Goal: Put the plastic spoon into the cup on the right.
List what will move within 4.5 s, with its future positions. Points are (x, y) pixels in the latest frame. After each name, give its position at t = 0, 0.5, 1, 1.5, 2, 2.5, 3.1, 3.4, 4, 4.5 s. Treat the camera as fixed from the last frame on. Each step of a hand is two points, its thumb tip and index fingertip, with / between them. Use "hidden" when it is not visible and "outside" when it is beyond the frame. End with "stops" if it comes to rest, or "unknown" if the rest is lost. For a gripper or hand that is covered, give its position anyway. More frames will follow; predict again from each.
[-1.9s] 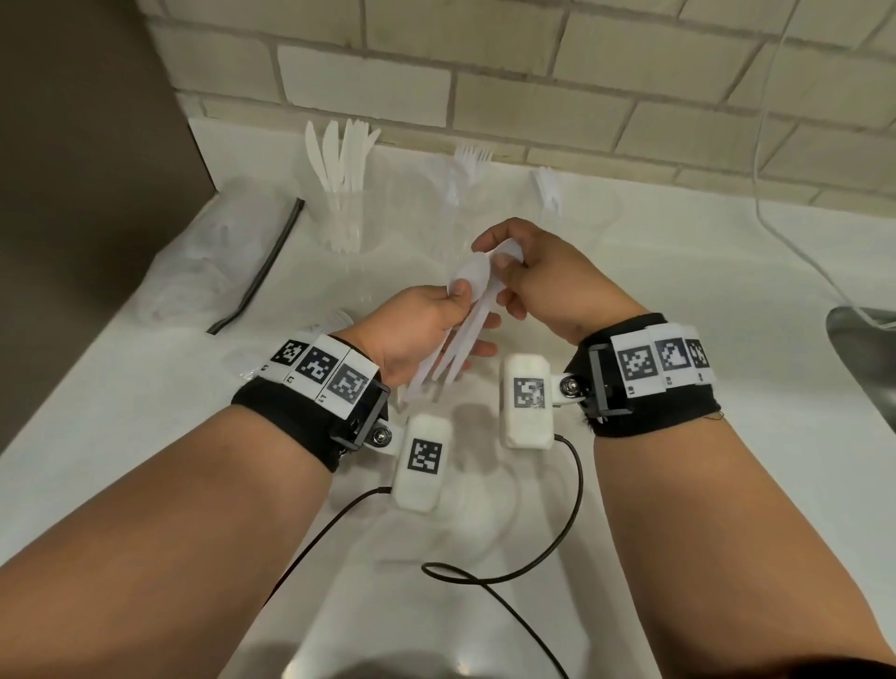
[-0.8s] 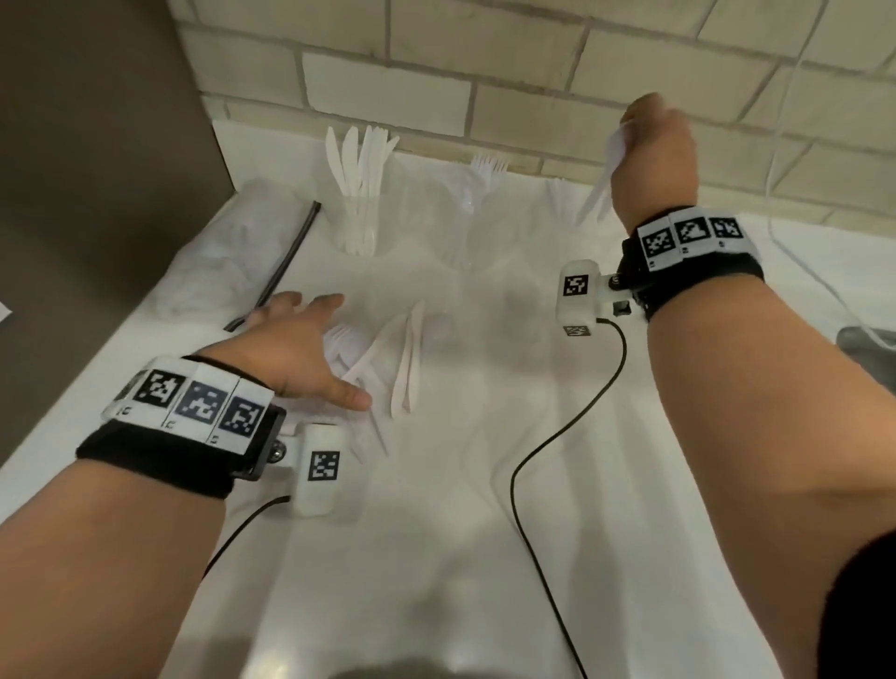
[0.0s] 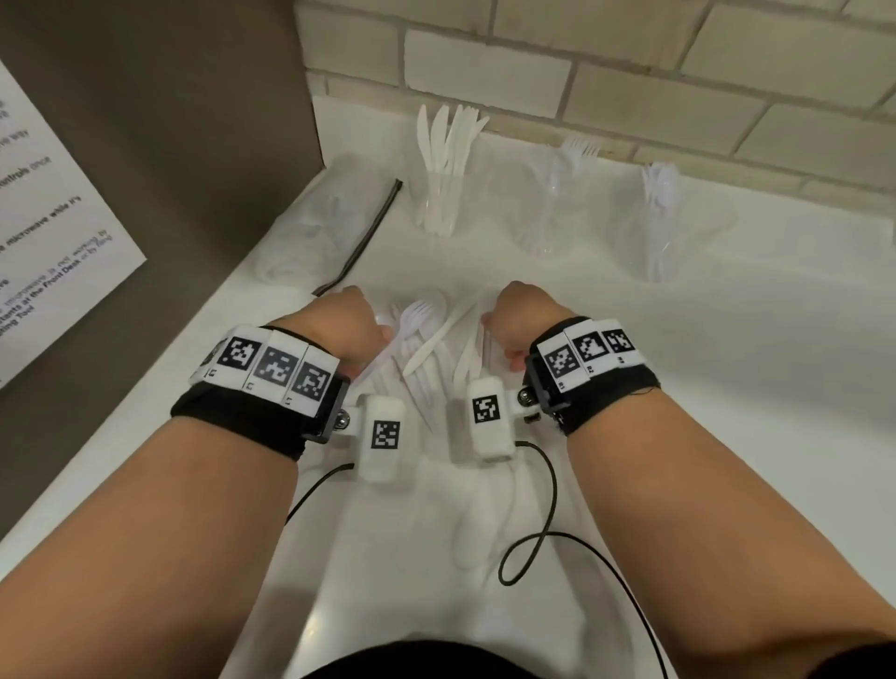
bunch of mixed white plastic cutlery: (427, 350) (421, 332) (421, 325) (425, 336) (424, 330) (496, 208) (473, 185) (473, 193) (474, 198) (486, 212)
left hand: (383, 327)/(346, 311) (410, 310)/(416, 329) (407, 326)/(421, 331) (398, 334)/(406, 322) (392, 344)/(426, 324) (391, 241)/(419, 264) (450, 248)/(481, 264) (441, 253)/(483, 270) (439, 256)/(483, 272) (383, 153)/(425, 183)
right hand: (489, 315)/(489, 331) (408, 371)/(441, 330) (442, 369)/(442, 307) (456, 349)/(418, 296) (454, 356)/(452, 321) (461, 209)/(464, 189) (418, 193)/(453, 145) (422, 214)/(451, 173) (423, 218)/(438, 207) (435, 234)/(441, 246)

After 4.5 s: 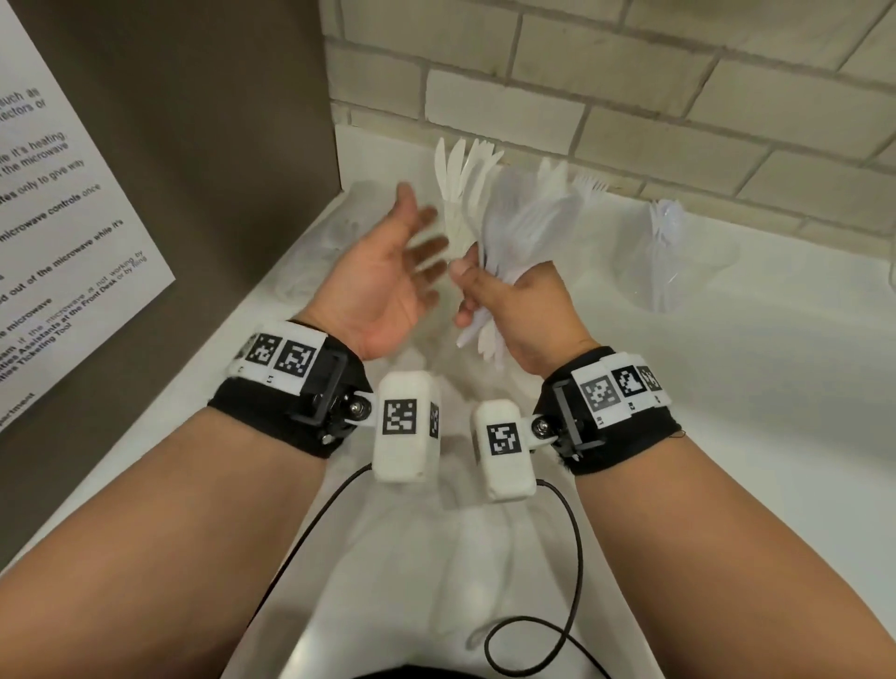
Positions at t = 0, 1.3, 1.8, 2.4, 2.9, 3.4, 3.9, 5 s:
bunch of mixed white plastic cutlery: (511, 252) (445, 275) (434, 260) (449, 249) (417, 258) (418, 269) (404, 276) (427, 271)
white plastic knives: hidden hidden hidden hidden (436, 273) (462, 261) (518, 228) hidden
left hand: (411, 190)/(445, 216) (474, 251)/(460, 207) (458, 234)/(440, 184) (493, 284)/(489, 286) (431, 252)/(450, 265) (439, 268)/(474, 261) (423, 266)/(433, 280) (444, 261)/(456, 275)
right hand: (455, 265)/(461, 277) (410, 323)/(438, 331) (415, 354)/(425, 332) (434, 301)/(445, 309) (462, 220)/(477, 251) (471, 227)/(461, 233) (534, 192)/(520, 183) (442, 168)/(440, 172)

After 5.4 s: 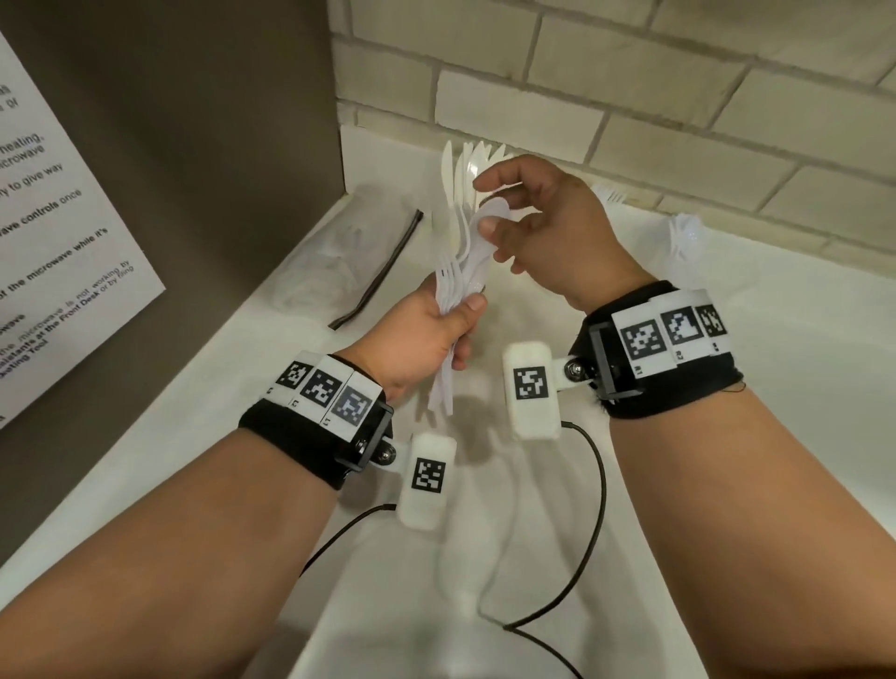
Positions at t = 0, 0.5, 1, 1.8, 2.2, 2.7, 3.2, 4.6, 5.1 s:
bunch of mixed white plastic cutlery: (456, 287) (467, 292) (469, 297) (464, 284) (455, 299) (456, 294) (460, 295) (459, 306) (462, 309)
white plastic forks: hidden (468, 252) (540, 175) (498, 270) (504, 261) (534, 235) (528, 227) (655, 216) (629, 175)
left hand: (480, 294)/(479, 295) (491, 296)/(471, 291) (482, 314)/(459, 312) (477, 301)/(467, 284) (484, 282)/(487, 269) (469, 291)/(480, 281) (478, 308)/(485, 298) (478, 303)/(494, 316) (486, 305)/(490, 316)
right hand: (484, 220)/(477, 191) (465, 216)/(485, 224) (602, 123)/(594, 138) (442, 282)/(475, 290) (476, 251)/(474, 267) (488, 233)/(506, 215) (489, 211)/(497, 214) (643, 191)/(637, 191) (597, 151)/(612, 151)

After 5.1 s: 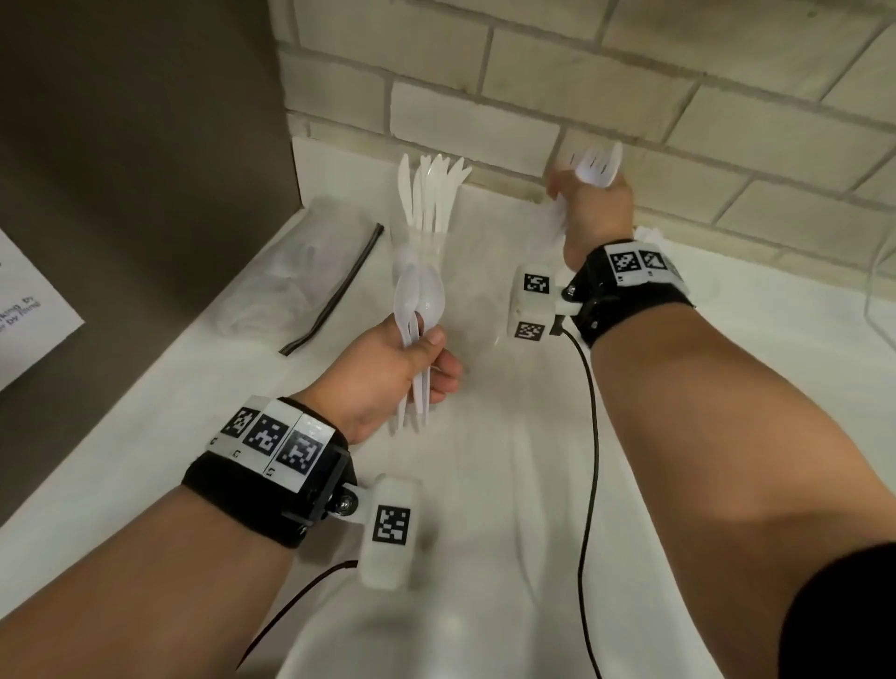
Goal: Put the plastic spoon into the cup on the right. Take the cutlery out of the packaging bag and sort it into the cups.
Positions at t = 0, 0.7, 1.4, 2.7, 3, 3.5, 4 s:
bunch of mixed white plastic cutlery: (417, 333) (444, 346) (495, 418) hidden hidden hidden hidden
white plastic forks: (588, 189) (552, 251) stops
translucent bag with black zipper: (294, 274) (294, 274) (294, 274) (321, 263) (345, 305) (433, 445) (479, 452)
left hand: (443, 329)/(447, 340) (473, 351)/(490, 364) (535, 433)/(526, 464) (307, 347)/(304, 312) (330, 392)/(326, 367) (376, 510)/(382, 475) (439, 428)/(423, 415)
right hand: (554, 166)/(570, 165) (490, 267)/(491, 245) (499, 357)/(494, 367) (672, 238)/(685, 195) (504, 288)/(504, 268) (449, 378)/(483, 382) (537, 441)/(562, 374)

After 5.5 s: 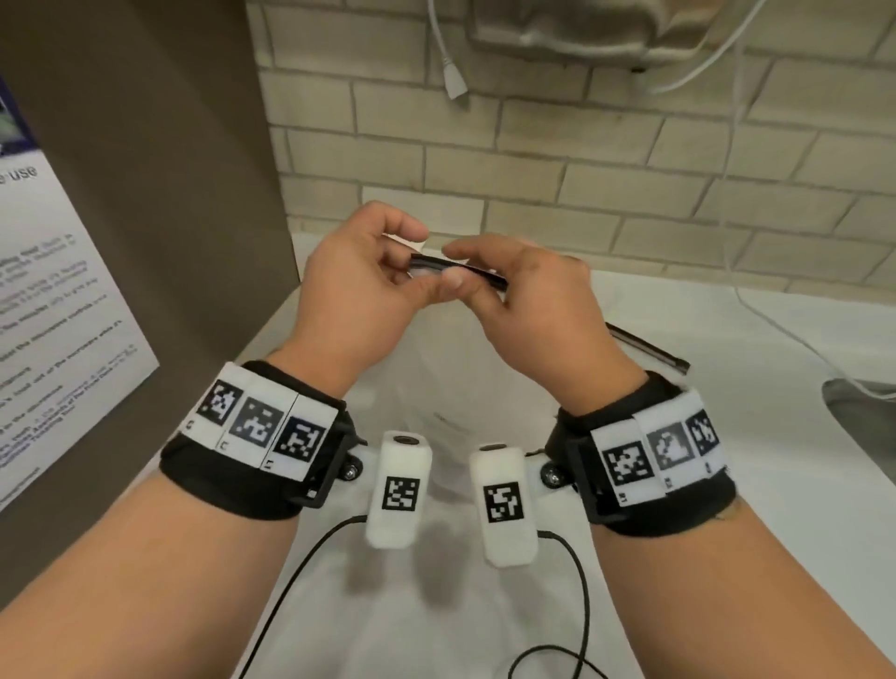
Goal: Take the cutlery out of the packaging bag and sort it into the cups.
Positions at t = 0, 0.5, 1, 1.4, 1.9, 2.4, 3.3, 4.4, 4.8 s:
translucent bag with black zipper: (455, 385) (440, 357) (433, 373) (455, 372) (451, 382) (463, 351) (484, 399) (461, 393) (451, 400)
left hand: (464, 273)/(426, 237) (322, 200)/(310, 188) (546, 253)/(545, 250) (500, 246)/(494, 255) (516, 270)/(508, 271) (378, 227)/(367, 228) (461, 312)/(464, 319) (442, 360)/(428, 343) (413, 330)/(429, 338)
right hand: (444, 262)/(442, 242) (544, 276)/(535, 270) (543, 280)/(565, 275) (596, 259)/(595, 262) (507, 274)/(510, 282) (623, 257)/(619, 262) (459, 336)/(481, 342) (513, 381)/(495, 353) (508, 411)/(493, 370)

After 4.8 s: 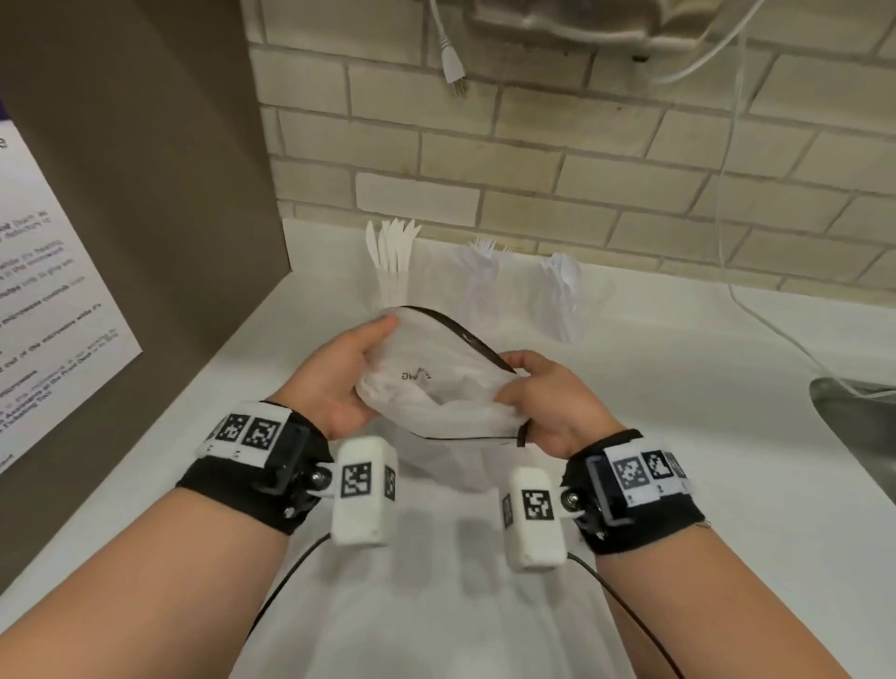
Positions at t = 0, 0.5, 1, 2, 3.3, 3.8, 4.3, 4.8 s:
translucent bag with black zipper: (441, 392) (443, 403) (445, 404) (433, 414) (420, 423) (414, 425) (423, 419) (415, 429)
bundle of white plastic spoons and forks: hidden hidden (443, 421) (422, 424) (421, 428) (413, 437) (411, 443) (415, 432)
left hand: (404, 320)/(420, 328) (400, 370)/(410, 349) (425, 385)/(441, 371) (380, 455)/(398, 370) (370, 448)/(390, 376) (400, 401)/(394, 385) (375, 402)/(383, 366) (373, 412)/(388, 375)
right hand: (499, 403)/(485, 362) (475, 380)/(468, 360) (491, 402)/(477, 348) (432, 437)/(438, 391) (427, 443)/(429, 414) (441, 442)/(430, 424) (446, 449)/(427, 426) (440, 447)/(422, 408)

